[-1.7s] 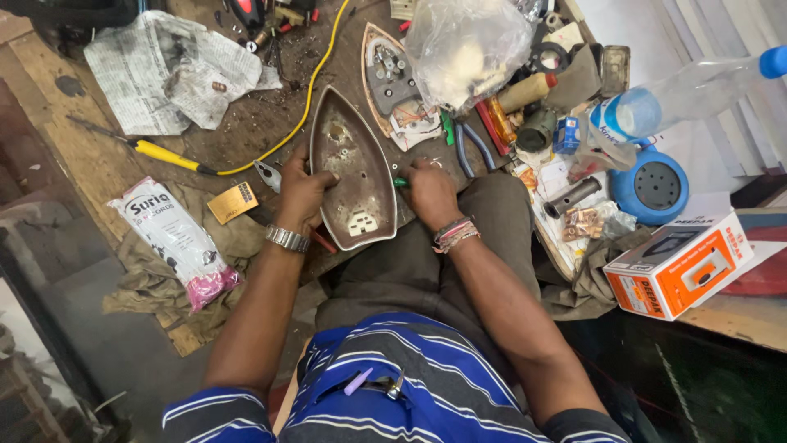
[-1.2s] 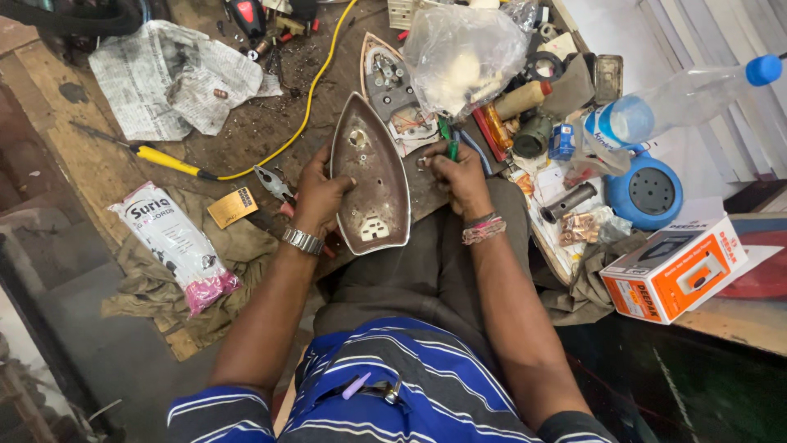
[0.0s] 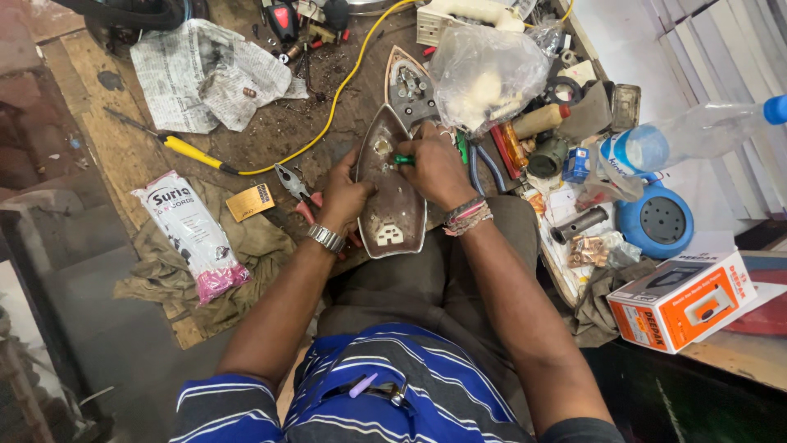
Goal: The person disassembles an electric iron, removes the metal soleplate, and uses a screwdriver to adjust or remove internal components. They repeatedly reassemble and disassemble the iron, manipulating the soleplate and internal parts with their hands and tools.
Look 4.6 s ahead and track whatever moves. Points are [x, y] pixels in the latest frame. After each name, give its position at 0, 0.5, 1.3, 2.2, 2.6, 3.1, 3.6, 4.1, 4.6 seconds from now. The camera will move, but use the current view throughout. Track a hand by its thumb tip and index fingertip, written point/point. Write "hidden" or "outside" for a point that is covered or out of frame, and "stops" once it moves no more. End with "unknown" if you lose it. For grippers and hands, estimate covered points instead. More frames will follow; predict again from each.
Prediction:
small green screwdriver: [402, 160] [399, 163] [404, 164] [398, 182] [393, 184] [393, 181] [394, 180] [389, 185] [379, 184]
right hand: [402, 170]/[396, 155] [400, 172]/[391, 156] [404, 172]/[397, 156] [404, 184]/[397, 162] [399, 178]/[395, 163] [400, 181]/[392, 165] [399, 185]/[391, 163] [399, 184]/[390, 168] [391, 180]/[380, 167]

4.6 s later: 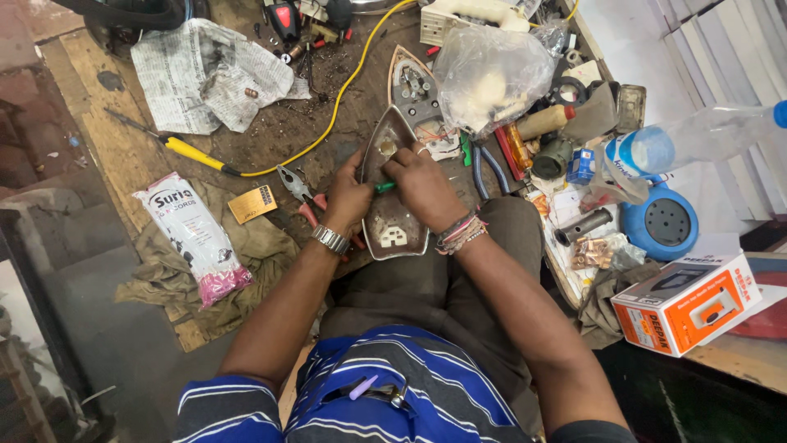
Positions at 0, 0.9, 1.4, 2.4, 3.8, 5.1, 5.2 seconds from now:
small green screwdriver: [385, 187] [388, 182] [390, 180] [393, 178] [397, 179] [416, 155] [415, 157]
right hand: [397, 184]/[386, 170] [392, 175]/[393, 169] [389, 172]/[394, 167] [394, 180]/[396, 164] [398, 185]/[391, 164] [407, 164]/[415, 139] [405, 164]/[414, 140]

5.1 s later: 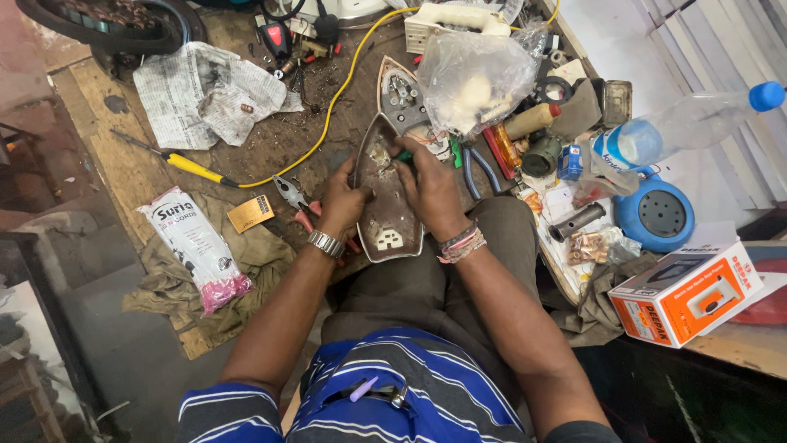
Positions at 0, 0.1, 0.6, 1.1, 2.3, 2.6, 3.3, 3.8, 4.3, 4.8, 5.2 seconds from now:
iron body with metal shell and white handle: [386, 191] [387, 191] [384, 190] [384, 190] [385, 195] [384, 193] [377, 192] [369, 168] [374, 157] [369, 150] [368, 150]
small green screwdriver: [402, 155] [401, 157] hidden hidden hidden hidden [460, 177] [442, 173] stops
long orange-handled screwdriver: [508, 146] [508, 146] [508, 146] [508, 146] [508, 146] [508, 146] [508, 146] [508, 146] [499, 156] [450, 195] [435, 192]
left hand: [374, 192]/[365, 150] [372, 192]/[365, 151] [369, 194]/[361, 154] [370, 193]/[363, 152] [367, 193]/[357, 152] [368, 194]/[360, 154] [360, 190]/[352, 159] [351, 171]/[341, 128] [359, 144]/[364, 108] [353, 132]/[378, 101] [352, 133]/[373, 103]
right hand: [394, 165]/[400, 140] [393, 165]/[400, 141] [381, 169]/[372, 144] [388, 168]/[368, 143] [375, 173]/[360, 142] [371, 167]/[365, 141] [467, 191]/[465, 178] [493, 169]/[499, 151] [500, 171]/[506, 148] [455, 217]/[462, 196] [440, 211]/[446, 188]

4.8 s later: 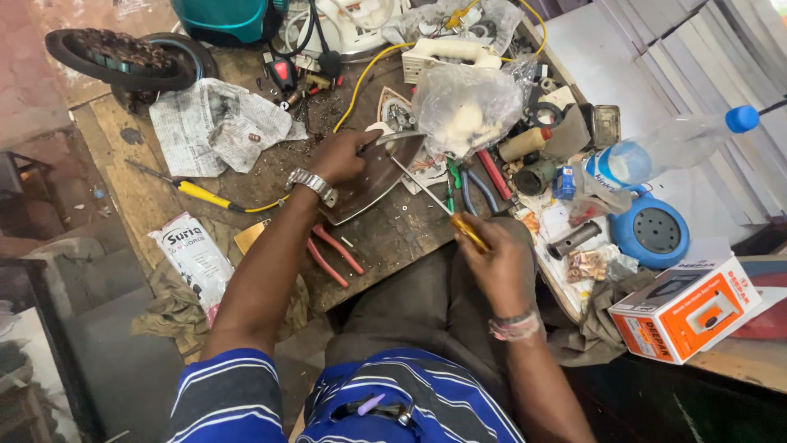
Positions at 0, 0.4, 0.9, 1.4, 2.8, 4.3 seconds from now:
long orange-handled screwdriver: [455, 219] [439, 215] [437, 213] [442, 201] [437, 201] [425, 209]
left hand: [360, 159]/[383, 130] [358, 160]/[378, 132] [359, 162]/[378, 131] [358, 160]/[378, 133] [355, 160]/[369, 138] [348, 162]/[358, 151]
right hand: [460, 239]/[466, 219] [444, 234]/[450, 211] [443, 230]/[448, 208] [461, 207]/[460, 187] [453, 215]/[453, 197] [434, 223]/[445, 195]

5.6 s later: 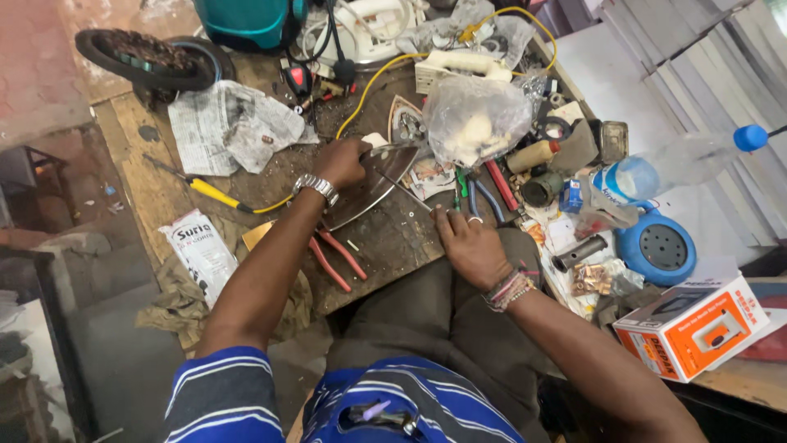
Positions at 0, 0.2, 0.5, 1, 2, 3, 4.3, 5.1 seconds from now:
iron body with metal shell and white handle: [373, 182] [371, 181] [370, 184] [370, 183] [370, 182] [350, 178] [404, 197] [403, 191]
long orange-handled screwdriver: [434, 212] [435, 213] [435, 218] [437, 219] [431, 217] [486, 240] [505, 198] [505, 198]
left hand: [357, 167]/[370, 151] [357, 166]/[368, 156] [356, 167]/[371, 150] [357, 166]/[372, 151] [357, 165]/[369, 150] [339, 156]/[348, 139] [393, 207]/[376, 160] [397, 205]/[377, 157]
right hand: [439, 229]/[443, 214] [440, 218]/[437, 215] [443, 236]/[448, 220] [449, 213]/[450, 206] [432, 230]/[441, 222] [484, 253]/[494, 236] [434, 202]/[443, 176] [432, 198]/[445, 170]

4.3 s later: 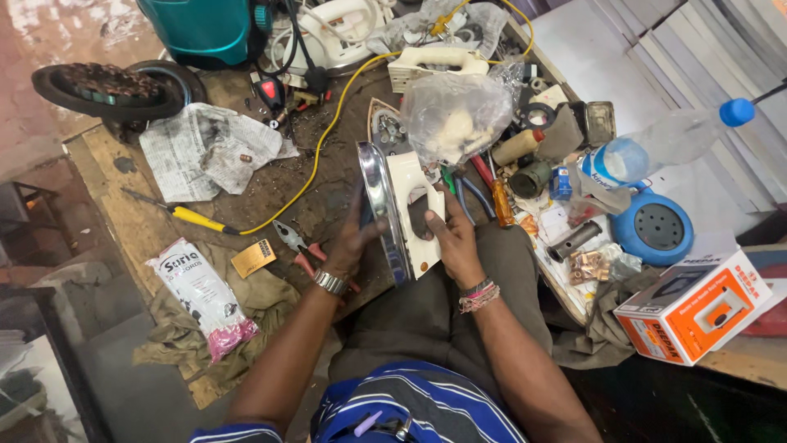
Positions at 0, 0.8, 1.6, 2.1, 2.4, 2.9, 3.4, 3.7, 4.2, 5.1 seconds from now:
iron body with metal shell and white handle: [396, 212] [394, 206] [372, 200] [380, 199] [380, 194] [338, 196] [369, 193] [372, 191] [348, 198] [348, 197]
left hand: [386, 225]/[364, 175] [389, 223]/[365, 173] [375, 209]/[339, 168] [379, 218]/[376, 202] [377, 217]/[370, 207] [337, 217]/[332, 204] [366, 212]/[359, 206] [368, 211]/[360, 201] [346, 220]/[344, 207] [346, 219]/[344, 213]
right hand: [428, 214]/[434, 185] [425, 209]/[436, 179] [399, 241]/[407, 201] [426, 241]/[403, 224] [428, 233]/[406, 220] [445, 221]/[445, 211] [403, 239]/[401, 235] [403, 245]/[403, 238] [433, 221]/[432, 212] [404, 224]/[404, 215]

